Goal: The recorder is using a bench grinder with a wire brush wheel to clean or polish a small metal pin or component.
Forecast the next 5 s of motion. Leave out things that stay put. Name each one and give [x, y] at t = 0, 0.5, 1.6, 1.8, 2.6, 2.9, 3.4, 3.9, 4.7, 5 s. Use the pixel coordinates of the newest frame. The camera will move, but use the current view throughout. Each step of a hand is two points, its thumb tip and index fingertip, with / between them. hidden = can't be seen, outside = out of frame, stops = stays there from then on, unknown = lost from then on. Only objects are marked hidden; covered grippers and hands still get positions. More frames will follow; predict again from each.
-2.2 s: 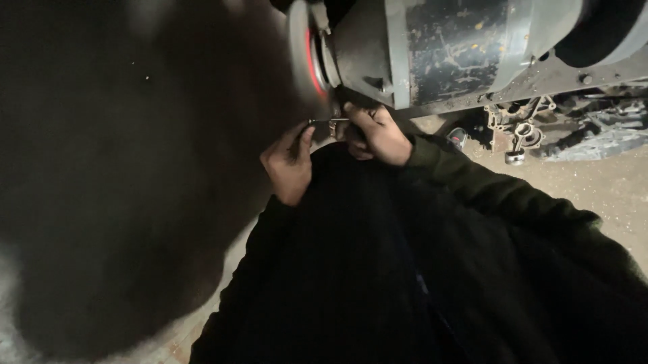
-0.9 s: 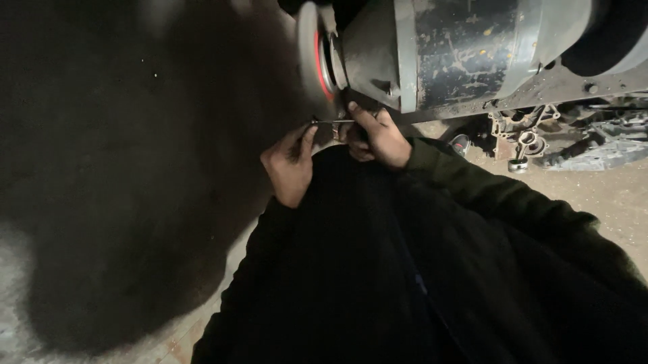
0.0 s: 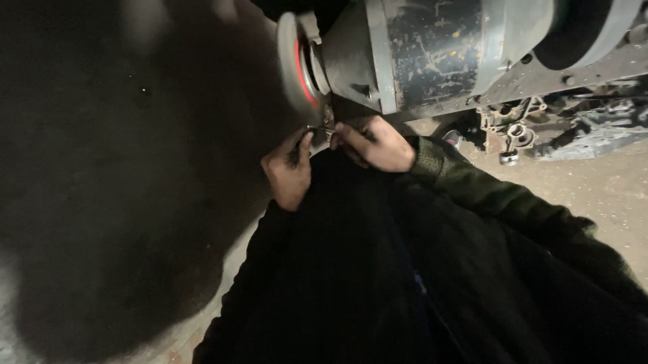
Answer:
small metal engine valve: [326, 129] [327, 128] [331, 128] [324, 135] [325, 135] [327, 135] [325, 131] [322, 132] [410, 170] [505, 174]
left hand: [308, 135]/[303, 129] [308, 134]/[306, 129] [309, 134]/[308, 127] [313, 135]/[319, 143] [321, 135]/[318, 133] [322, 135]/[317, 135] [321, 134]/[317, 132] [318, 130]/[317, 129] [418, 161]/[414, 159] [523, 169]/[530, 159]
right hand: [339, 130]/[338, 150] [340, 134]/[337, 128] [348, 115]/[349, 140] [336, 151]/[344, 157] [326, 150]/[328, 145] [326, 149]/[326, 146] [330, 152]/[324, 142] [327, 149]/[320, 140] [410, 166]/[409, 153] [493, 171]/[500, 153]

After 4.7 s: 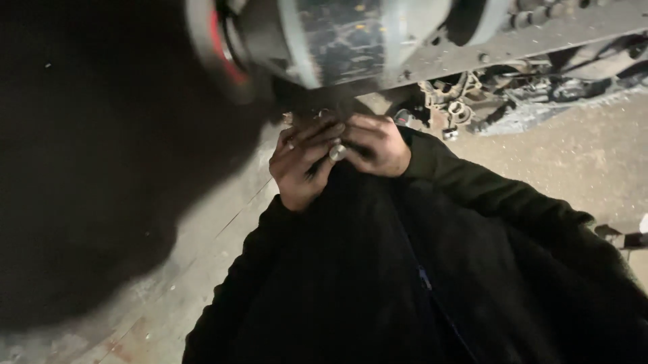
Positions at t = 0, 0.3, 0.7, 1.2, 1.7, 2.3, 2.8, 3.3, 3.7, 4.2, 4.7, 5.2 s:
small metal engine valve: [337, 152] [426, 151] [521, 143] [549, 138] [547, 134] [547, 134] [550, 134] [551, 126] outside outside outside hidden
left hand: [341, 142]/[335, 140] [437, 145]/[442, 135] [538, 134]/[554, 124] [568, 133]/[583, 121] [574, 131]/[589, 114] [572, 132]/[592, 113] [576, 129]/[595, 113] [563, 121]/[585, 103] [543, 118]/[549, 104] [547, 119]/[549, 107] [550, 121]/[551, 108] [541, 123]/[538, 112]
right hand: [343, 148]/[338, 135] [420, 149]/[423, 131] [503, 143]/[515, 129] [532, 136]/[546, 121] [526, 133]/[544, 114] [527, 134]/[546, 111] [532, 133]/[547, 111] [535, 124]/[546, 103] outside outside outside outside

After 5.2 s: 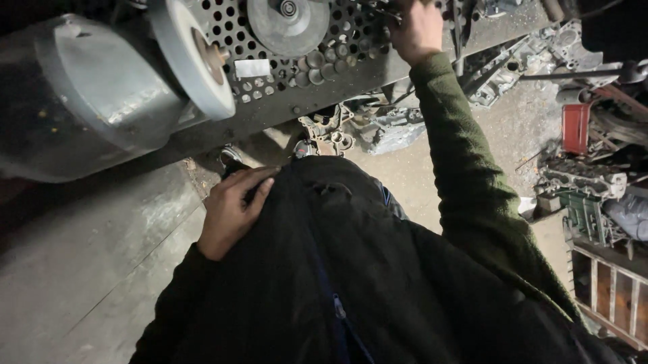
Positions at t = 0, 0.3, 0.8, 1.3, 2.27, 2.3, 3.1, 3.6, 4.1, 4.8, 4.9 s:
small metal engine valve: [388, 13] [344, 75] [242, 218] [84, 213] [49, 202] [49, 201] [57, 201] [46, 204] [40, 204] stops
left hand: [269, 181]/[272, 168] [263, 185]/[265, 172] [228, 228]/[223, 207] [68, 233]/[78, 225] [12, 212]/[17, 206] [11, 212]/[16, 206] [15, 214]/[18, 206] [9, 216]/[21, 208] [5, 216]/[18, 208] [5, 215]/[13, 207] [6, 215]/[12, 207]
right hand: [389, 17]/outside [387, 25]/[394, 9] [252, 208]/[242, 200] [109, 230]/[102, 219] [77, 218]/[78, 215] [77, 218]/[78, 214] [92, 215]/[88, 208] [77, 219]/[70, 210] [64, 219]/[66, 214] [61, 218]/[59, 209] [63, 219]/[57, 209]

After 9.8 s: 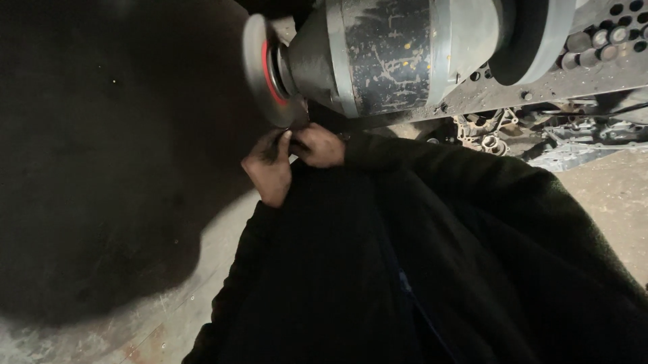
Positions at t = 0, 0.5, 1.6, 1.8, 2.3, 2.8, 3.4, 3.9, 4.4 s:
small metal engine valve: [291, 133] [292, 132] [290, 125] [292, 122] [295, 120] [298, 120] stops
right hand: [290, 151]/[286, 141] [293, 151]/[290, 142] [298, 134]/[299, 126] [301, 127]/[303, 120] [304, 117]/[303, 130] [307, 111]/[303, 125] [309, 113]/[305, 124] [310, 114]/[304, 117] [312, 114]/[313, 121]

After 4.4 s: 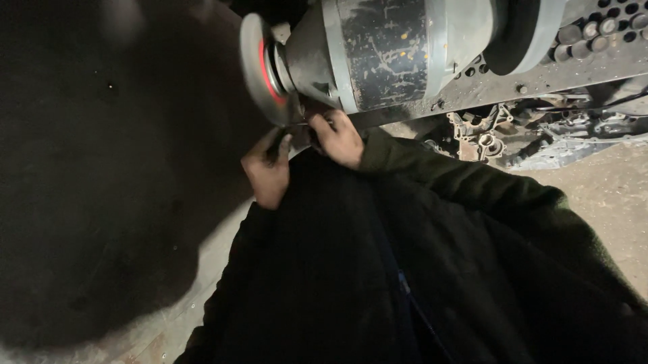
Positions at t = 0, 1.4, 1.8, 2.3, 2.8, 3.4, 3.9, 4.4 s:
right hand: [312, 118]/[314, 125] [312, 120]/[311, 137] [311, 121]/[307, 128] [308, 119]/[308, 140] stops

